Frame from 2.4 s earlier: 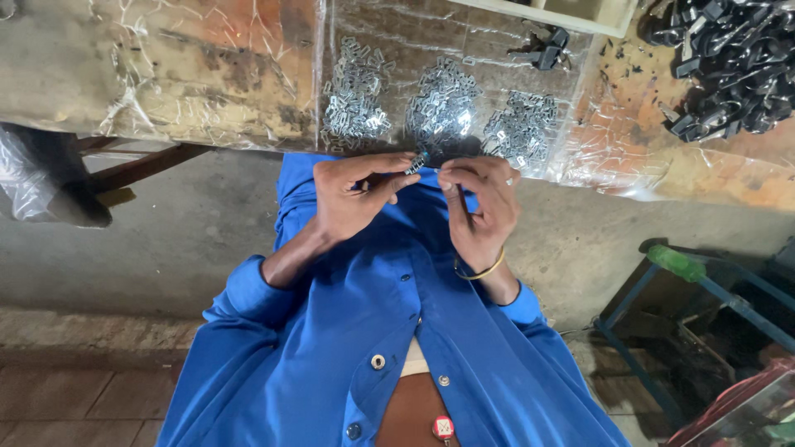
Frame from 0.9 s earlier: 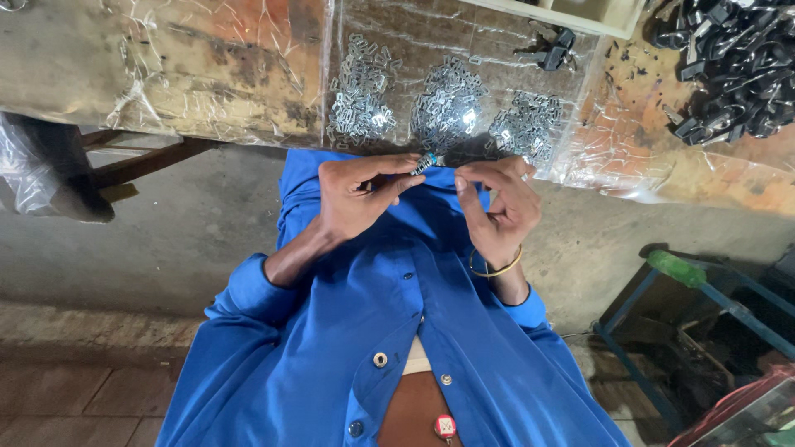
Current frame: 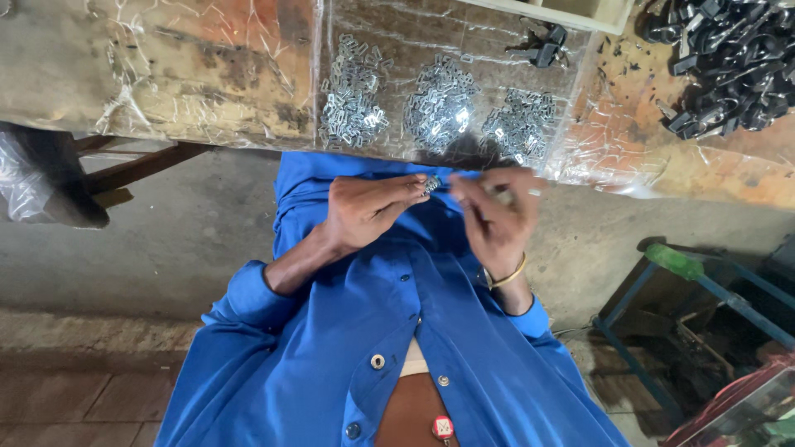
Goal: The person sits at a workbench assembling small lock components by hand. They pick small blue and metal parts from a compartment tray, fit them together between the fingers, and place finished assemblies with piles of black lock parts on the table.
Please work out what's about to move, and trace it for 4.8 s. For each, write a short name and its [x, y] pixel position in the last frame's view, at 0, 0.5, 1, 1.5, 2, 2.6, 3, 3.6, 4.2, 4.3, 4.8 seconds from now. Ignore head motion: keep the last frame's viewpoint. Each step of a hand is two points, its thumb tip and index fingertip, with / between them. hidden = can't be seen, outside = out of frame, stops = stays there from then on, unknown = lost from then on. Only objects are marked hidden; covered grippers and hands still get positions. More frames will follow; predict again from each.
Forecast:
silver lock cylinder with blue end: [431, 185] [419, 166] [422, 166] [410, 167] [419, 164] [436, 184] [427, 168] [421, 161] [468, 217] hidden hidden
bunch of black-headed keys: [545, 45] [545, 45] [545, 45] [545, 45] [545, 45] [545, 45] [548, 46] [470, 155] hidden hidden hidden
left hand: [416, 198]/[416, 186] [405, 181]/[403, 166] [410, 179]/[408, 163] [397, 181]/[394, 166] [406, 179]/[405, 162] [417, 201]/[421, 187] [422, 177]/[423, 158] [406, 157]/[363, 152] [401, 237]/[377, 212] [404, 244]/[384, 219] [464, 119]/[458, 94]
right hand: [453, 186]/[452, 167] [462, 173]/[466, 175] [427, 176]/[445, 165] [440, 170]/[443, 163] [424, 178]/[433, 166] [420, 198]/[439, 173] [537, 62]/[566, 42] [459, 165]/[472, 151] [540, 214]/[522, 205] [674, 13]/outside [641, 34]/[663, 31]

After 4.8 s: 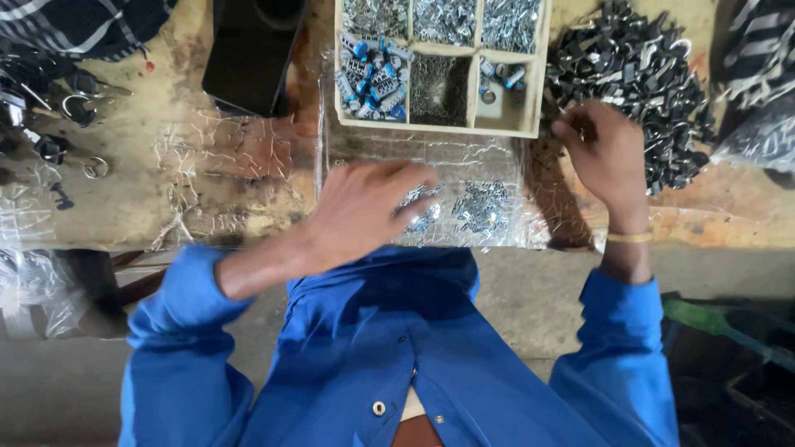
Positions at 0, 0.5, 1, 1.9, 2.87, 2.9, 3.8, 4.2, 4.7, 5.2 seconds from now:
left hand: [434, 203]/[426, 186] [503, 96]/[509, 88] [523, 73]/[516, 68] [420, 102]/[425, 75] [426, 100]/[424, 81] [426, 101]/[426, 82] [425, 106]/[422, 87] [425, 98]/[423, 78] [426, 99]/[425, 79] [425, 103]/[423, 88]
right hand: [564, 126]/[580, 122] [495, 167]/[508, 153] [513, 122]/[526, 116] [459, 75]/[461, 68] [452, 80]/[446, 64] [452, 81]/[445, 64] [437, 86]/[433, 84] [452, 74]/[446, 62] [458, 73]/[459, 68] [438, 89]/[433, 83]

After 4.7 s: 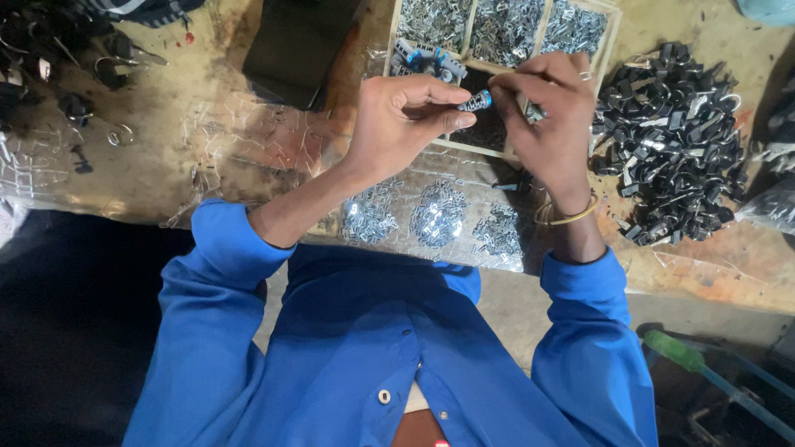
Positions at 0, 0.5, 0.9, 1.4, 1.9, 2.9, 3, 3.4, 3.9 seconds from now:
right hand: [501, 93]/[503, 89] [480, 108]/[475, 102] [479, 115]/[475, 104] [494, 101]/[500, 91] [490, 105]/[489, 100] [506, 99]/[504, 95] [507, 96]/[507, 89] [487, 106]/[486, 98] [481, 109]/[477, 100]

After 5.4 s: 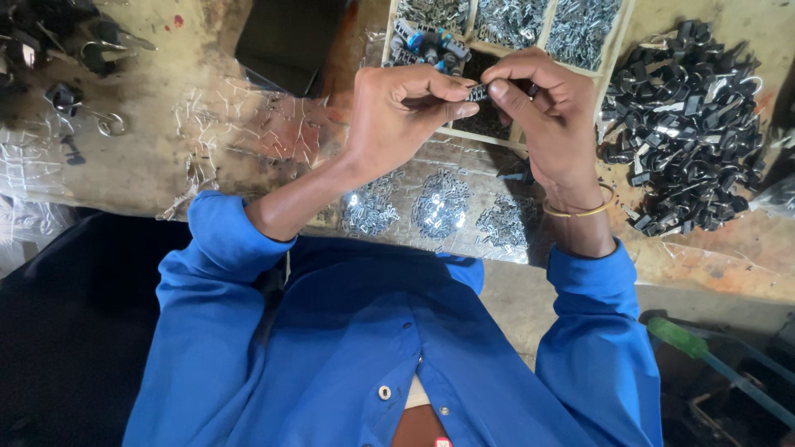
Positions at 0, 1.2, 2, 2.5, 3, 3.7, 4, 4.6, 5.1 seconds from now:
silver lock cylinder with blue end: [477, 92] [384, 179] [386, 242] [398, 236] [320, 227] [418, 239] [423, 235] [423, 251] [414, 245]
left hand: [466, 105]/[464, 93] [376, 193]/[360, 176] [381, 253]/[375, 239] [391, 250]/[388, 235] [322, 239]/[309, 229] [407, 250]/[408, 237] [408, 250]/[409, 235] [408, 265]/[410, 251] [404, 257]/[403, 242]
right hand: [492, 87]/[489, 74] [398, 251]/[412, 231] [416, 242]/[419, 238] [411, 244]/[428, 236] [375, 239]/[363, 231] [449, 241]/[450, 235] [430, 246]/[440, 232] [429, 263]/[442, 256] [443, 257]/[450, 253]

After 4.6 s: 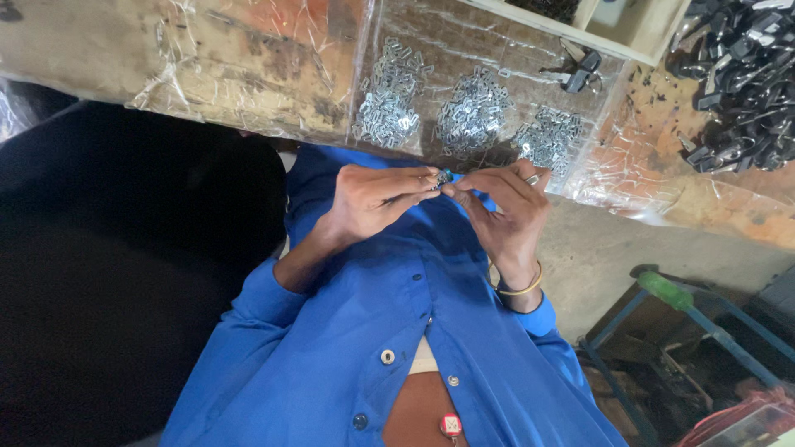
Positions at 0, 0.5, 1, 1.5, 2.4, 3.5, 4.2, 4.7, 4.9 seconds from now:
silver lock cylinder with blue end: [441, 180] [431, 172] [443, 169] [441, 168] [433, 179] [420, 173] [434, 165] [390, 154] [406, 157]
left hand: [423, 195]/[427, 179] [419, 186]/[419, 168] [430, 185]/[431, 165] [431, 186]/[433, 165] [420, 193]/[423, 174] [408, 185]/[409, 169] [416, 181]/[419, 163] [382, 172]/[376, 153] [397, 175]/[391, 156]
right hand: [447, 194]/[463, 185] [464, 187]/[472, 183] [456, 179]/[464, 176] [458, 182]/[464, 177] [489, 193]/[486, 185] [453, 180]/[463, 169] [433, 181]/[447, 171] [420, 170]/[430, 144] [438, 175]/[445, 168]

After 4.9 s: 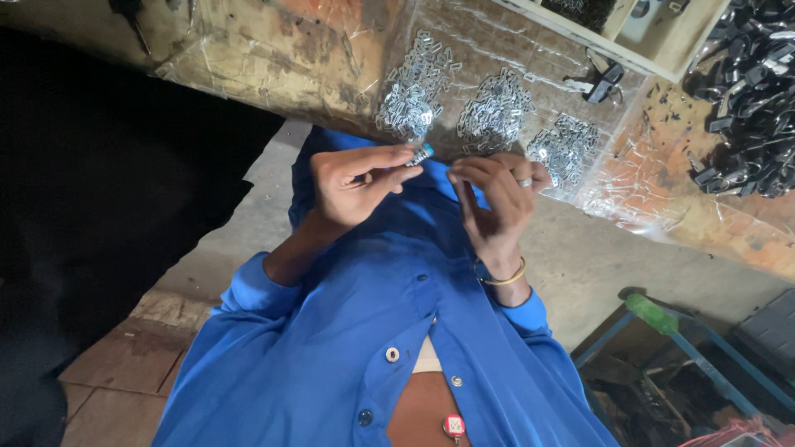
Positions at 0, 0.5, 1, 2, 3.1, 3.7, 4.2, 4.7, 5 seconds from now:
silver lock cylinder with blue end: [419, 155] [444, 161] [469, 183] [457, 171] [486, 284] hidden hidden hidden hidden
bunch of black-headed keys: [601, 82] [601, 82] [601, 82] [496, 178] hidden hidden hidden hidden hidden
left hand: [408, 173]/[405, 153] [428, 176]/[430, 159] [453, 210]/[470, 192] [452, 173]/[459, 153] [426, 237]/[428, 224] [568, 104]/[571, 76] outside outside outside
right hand: [450, 177]/[457, 170] [444, 178]/[467, 166] [470, 194]/[485, 176] [479, 188]/[497, 177] [533, 233]/[522, 230] [714, 47]/[724, 45] [673, 149]/[675, 171] [579, 97]/[594, 90] [579, 27]/[603, 10]

